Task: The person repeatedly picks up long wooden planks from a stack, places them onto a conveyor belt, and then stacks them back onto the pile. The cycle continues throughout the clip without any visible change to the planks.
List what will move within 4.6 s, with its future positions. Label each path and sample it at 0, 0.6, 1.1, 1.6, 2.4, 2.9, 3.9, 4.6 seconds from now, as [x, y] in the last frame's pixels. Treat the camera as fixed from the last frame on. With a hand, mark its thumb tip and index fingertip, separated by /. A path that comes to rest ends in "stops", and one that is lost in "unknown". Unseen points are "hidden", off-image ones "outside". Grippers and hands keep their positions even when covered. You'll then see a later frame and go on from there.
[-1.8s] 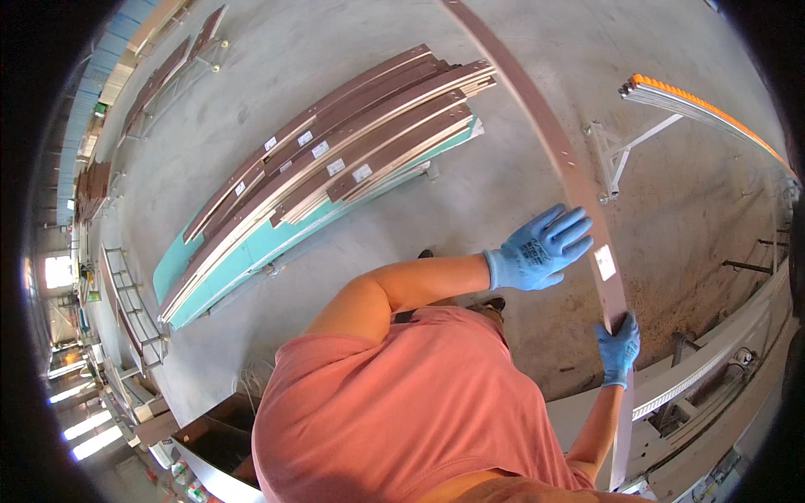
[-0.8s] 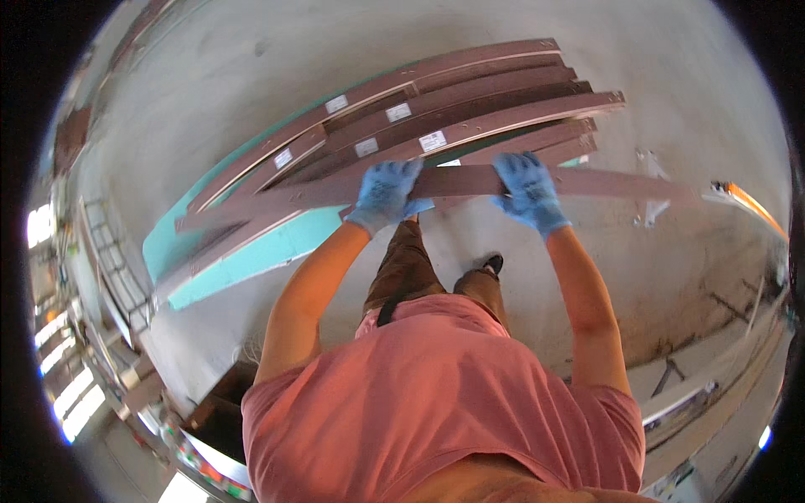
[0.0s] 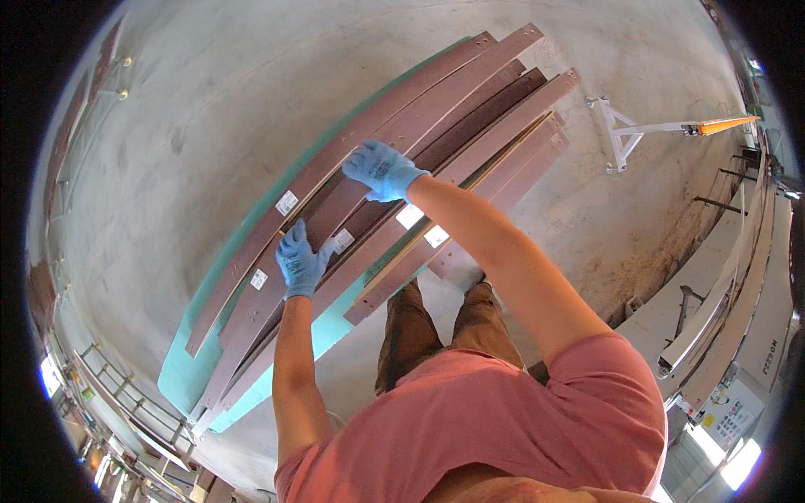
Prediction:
long brown plank: [346, 195] [304, 183] [301, 176] [322, 160] [563, 176] stops
long brown plank: hidden hidden hidden hidden [730, 307] [712, 303] [712, 328] [691, 302]
left hand: [330, 242]/[300, 222] [284, 242]/[262, 222] [284, 237]/[262, 217] [285, 232]/[263, 206] [449, 211]/[442, 171] [576, 275]/[575, 242] [671, 308]/[693, 291] [518, 272]/[537, 223]
right hand: [369, 195]/[346, 167] [325, 194]/[312, 176] [320, 177]/[313, 172] [332, 179]/[318, 168] [637, 276]/[650, 273] [692, 313]/[706, 309] [677, 320]/[686, 309] [649, 282]/[663, 258]

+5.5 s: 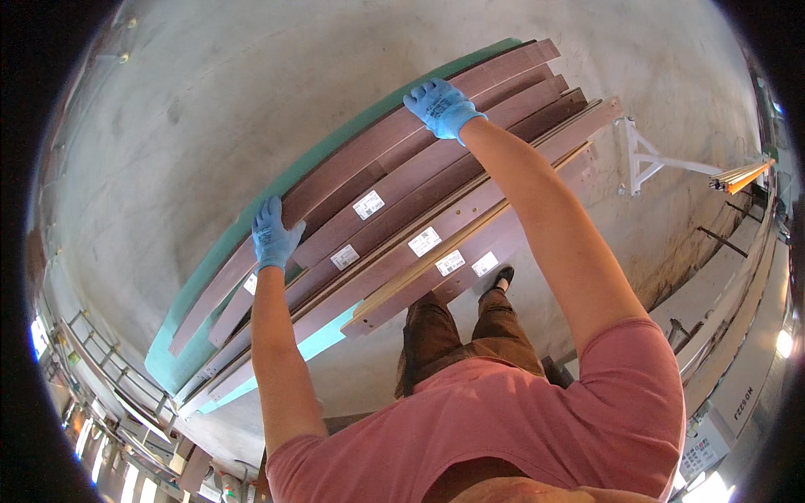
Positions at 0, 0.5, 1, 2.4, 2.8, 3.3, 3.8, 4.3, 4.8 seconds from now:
long brown plank: [346, 161] [338, 166] [247, 146] stops
short brown plank: hidden hidden hidden [652, 394] [637, 398] [622, 425] [607, 447] [643, 420] [661, 405]
left hand: [299, 222]/[276, 197] [297, 225]/[272, 196] [395, 239]/[379, 200] [600, 307]/[596, 288] [626, 355]/[626, 338] [631, 383]/[642, 371] [644, 409]/[657, 406] [632, 412]/[644, 400] [656, 409]/[675, 407]
right hand: [433, 119]/[416, 101] [428, 132]/[411, 111] [515, 309]/[521, 287] [649, 401]/[659, 398] [635, 404]/[640, 402] [616, 429]/[621, 430] [607, 449]/[607, 445] [636, 427]/[645, 424] [659, 404]/[667, 402]

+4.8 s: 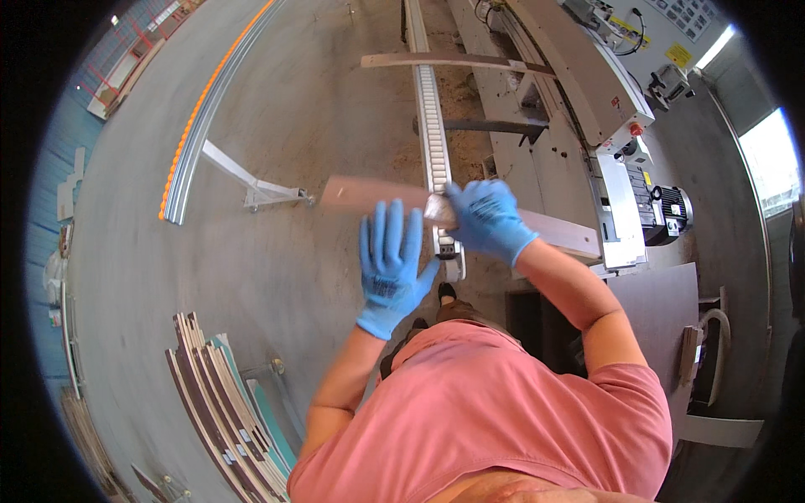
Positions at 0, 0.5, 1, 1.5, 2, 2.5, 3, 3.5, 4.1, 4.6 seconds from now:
short brown plank: [463, 214] [414, 218] [315, 233] [302, 281] [307, 406] outside outside outside outside outside
medium brown plank: [463, 59] [463, 59] [470, 118] [475, 168] [424, 243] [368, 424] [352, 499] outside [343, 485] [343, 485]
left hand: [431, 260]/[414, 215] [396, 252]/[376, 217] [322, 280]/[341, 271] [317, 326]/[324, 320] [348, 420]/[328, 416] outside outside outside outside outside
right hand: [453, 226]/[458, 196] [485, 158]/[484, 125] [493, 143]/[492, 109] [493, 179]/[498, 163] [442, 274]/[446, 254] [374, 454]/[354, 443] outside outside outside/[324, 502] outside/[314, 498]

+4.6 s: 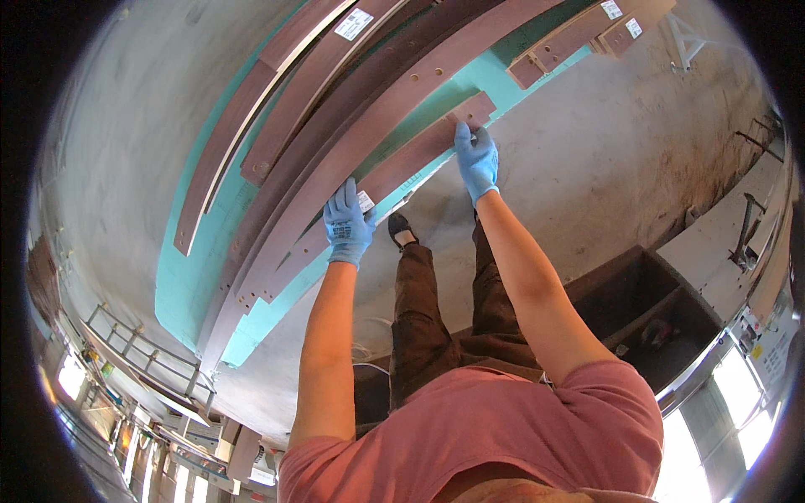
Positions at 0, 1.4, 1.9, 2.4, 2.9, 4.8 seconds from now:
long brown plank with label: hidden [789, 217] [789, 217] [780, 216] [777, 204] outside
left hand: [373, 207]/[349, 178] [527, 204]/[500, 163] [645, 152]/[627, 123] [718, 200]/[709, 179] [743, 205]/[734, 184] [478, 33]/[497, 41]
right hand: [458, 127]/[465, 131] [630, 265]/[625, 266] [744, 238]/[744, 236] [763, 222]/[771, 224] [755, 228]/[760, 229] [584, 6]/outside

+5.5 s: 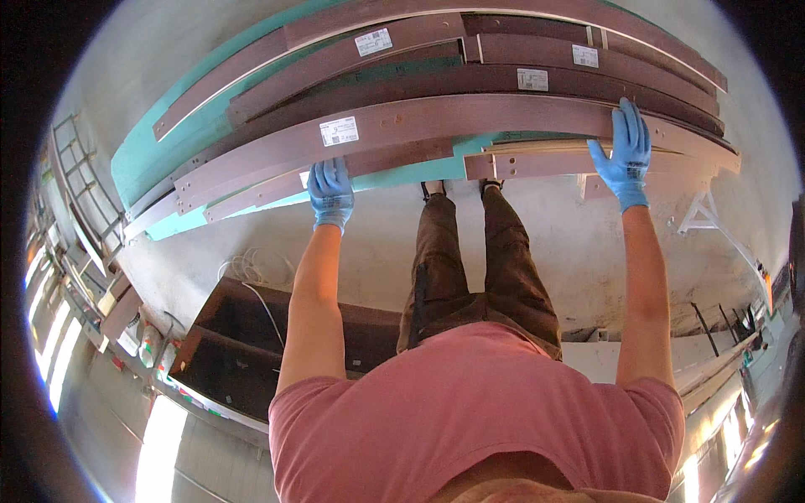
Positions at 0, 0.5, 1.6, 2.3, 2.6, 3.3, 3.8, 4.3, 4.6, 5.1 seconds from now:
short brown plank: [321, 174] [337, 168] [668, 76] [644, 84] [641, 79] [661, 99] stops
medium brown plank: hidden [338, 176] [698, 93] [665, 97] hidden hidden hidden hidden hidden hidden
long brown plank with label: [459, 116] [463, 97] stops
brown plank with drilled end: hidden hidden hidden hidden hidden [651, 423] [640, 407] [649, 420] [657, 430] [651, 399]
left hand: [341, 171]/[339, 152] [337, 188]/[337, 156] [686, 109]/[701, 64] [604, 83]/[598, 60] [603, 78]/[599, 67] [674, 145]/[677, 124] [661, 314]/[670, 306] [654, 407]/[663, 413] [655, 407]/[661, 413] [665, 382]/[678, 382]
right hand: [596, 138]/[615, 107] [537, 197]/[569, 166] [699, 101]/[693, 57] [684, 124]/[687, 109] [665, 202]/[673, 190] [637, 394]/[638, 399] [622, 405]/[630, 410] [630, 414]/[632, 414] [640, 411]/[641, 412] [619, 439]/[616, 436]

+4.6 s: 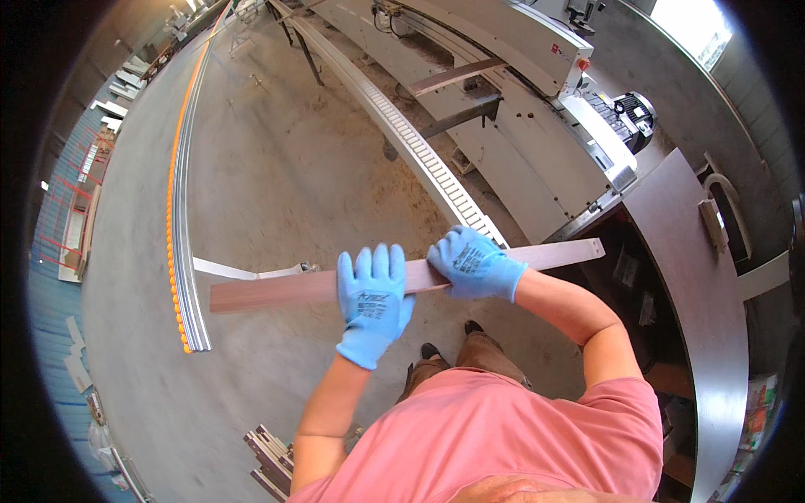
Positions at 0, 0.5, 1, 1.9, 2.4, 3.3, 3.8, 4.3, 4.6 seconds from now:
brown plank with drilled end: [415, 275] [415, 299] [368, 355] outside outside outside outside outside outside
short brown plank with label: [455, 75] [455, 75] [505, 134] [444, 433] outside outside outside outside outside
left hand: [411, 295]/[395, 249] [380, 377]/[350, 360] [419, 413]/[395, 426] outside outside outside outside outside outside
right hand: [451, 280]/[448, 260] [526, 111]/[526, 105] [503, 115]/[492, 114] [469, 317]/[462, 313] [366, 458]/[371, 456] [359, 494]/[368, 480] [360, 497]/[367, 485] [365, 496]/[367, 486] [360, 491]/[361, 477]

